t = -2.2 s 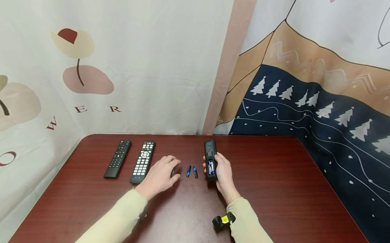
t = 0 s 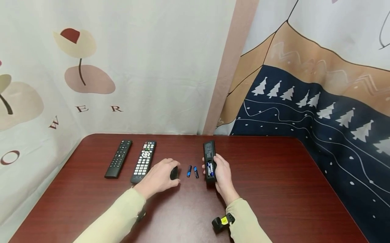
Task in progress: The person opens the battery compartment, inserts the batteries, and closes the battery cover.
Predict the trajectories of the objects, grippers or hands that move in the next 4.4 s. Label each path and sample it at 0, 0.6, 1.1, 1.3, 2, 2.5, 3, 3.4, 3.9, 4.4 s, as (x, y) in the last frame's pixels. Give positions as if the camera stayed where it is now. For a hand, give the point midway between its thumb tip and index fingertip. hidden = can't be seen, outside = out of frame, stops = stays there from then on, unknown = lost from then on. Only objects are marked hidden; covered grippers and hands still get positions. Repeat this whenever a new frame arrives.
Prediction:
small black battery cover: (174, 173) (178, 172) (182, 170) (185, 170) (193, 169) (196, 169) (199, 169) (200, 169) (201, 168) (203, 168)
left hand: (174, 173) (178, 171) (182, 170) (185, 171) (193, 171) (195, 171) (198, 171) (198, 171) stops
right hand: (207, 154) (206, 155) (206, 156) (205, 156) (203, 157) (202, 157) stops

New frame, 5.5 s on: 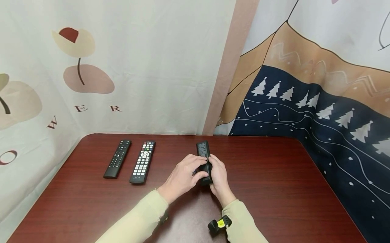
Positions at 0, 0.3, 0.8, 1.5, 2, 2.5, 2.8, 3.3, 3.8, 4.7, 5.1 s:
black remote control: (205, 162) (205, 162) (205, 162) (206, 162) (207, 162) (209, 162) (211, 163) (216, 162) (221, 162) (228, 162) (232, 161)
small black battery cover: (205, 169) (205, 170) (205, 170) (207, 171) (209, 171) (210, 171) (213, 171) hidden hidden hidden hidden
left hand: (202, 169) (202, 169) (202, 170) (203, 170) (203, 171) (198, 170) (195, 170) (191, 168) (187, 167) (176, 164) (170, 162)
right hand: (201, 155) (201, 155) (202, 155) (203, 155) (203, 156) (205, 156) (207, 156) (211, 155) (216, 155) (222, 155) (227, 155)

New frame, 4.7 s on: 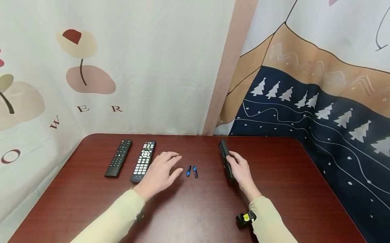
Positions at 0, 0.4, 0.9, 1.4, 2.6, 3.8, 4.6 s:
black remote control: (227, 161) (232, 161) (235, 161) (239, 161) (246, 162) (251, 165) (251, 166)
left hand: (176, 163) (170, 162) (163, 159) (156, 156) (137, 154) (119, 153) (117, 155)
right hand: (222, 154) (227, 155) (231, 156) (234, 156) (240, 158) (244, 161) (244, 163)

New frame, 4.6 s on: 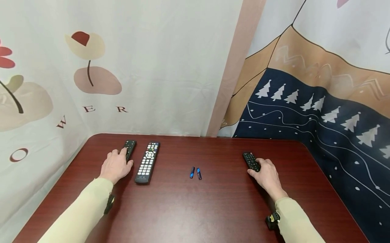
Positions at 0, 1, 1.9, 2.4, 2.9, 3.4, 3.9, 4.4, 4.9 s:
slim black remote control: (124, 158) (127, 156) (141, 146) (149, 142) (155, 143) (158, 145) (163, 147) (169, 148) (174, 150)
left hand: (121, 155) (122, 152) (136, 144) (143, 141) (149, 139) (152, 139) (159, 142) (165, 144) (168, 144)
right hand: (248, 165) (248, 162) (246, 161) (243, 161) (238, 160) (235, 160) (232, 161) (228, 161) (218, 162)

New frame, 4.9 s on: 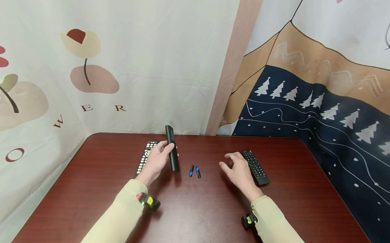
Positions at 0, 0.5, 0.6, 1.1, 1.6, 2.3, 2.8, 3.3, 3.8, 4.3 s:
slim black remote control: (172, 148) (176, 149) (177, 150) (180, 150) (183, 151) stops
black battery cover: hidden (179, 165) (180, 165) (184, 164) (188, 165) stops
left hand: (167, 143) (170, 143) (171, 143) (175, 144) (178, 144) (179, 143) (179, 141) stops
right hand: (217, 160) (205, 162) (203, 162) (192, 164) (185, 164) (181, 169) (182, 168) (183, 168) (184, 171) (183, 172)

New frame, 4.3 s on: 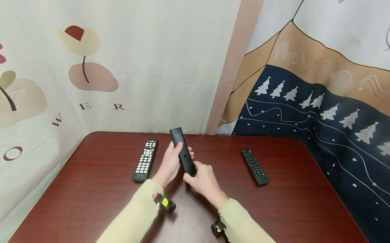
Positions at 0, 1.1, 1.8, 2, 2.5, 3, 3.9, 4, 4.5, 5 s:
black battery cover: (189, 165) (199, 164) (208, 164) (210, 164) (216, 163) (220, 165) (223, 166) stops
right hand: (183, 171) (193, 167) (203, 166) (205, 166) (211, 166) (216, 168) (220, 170) (220, 170) (220, 170) (216, 167)

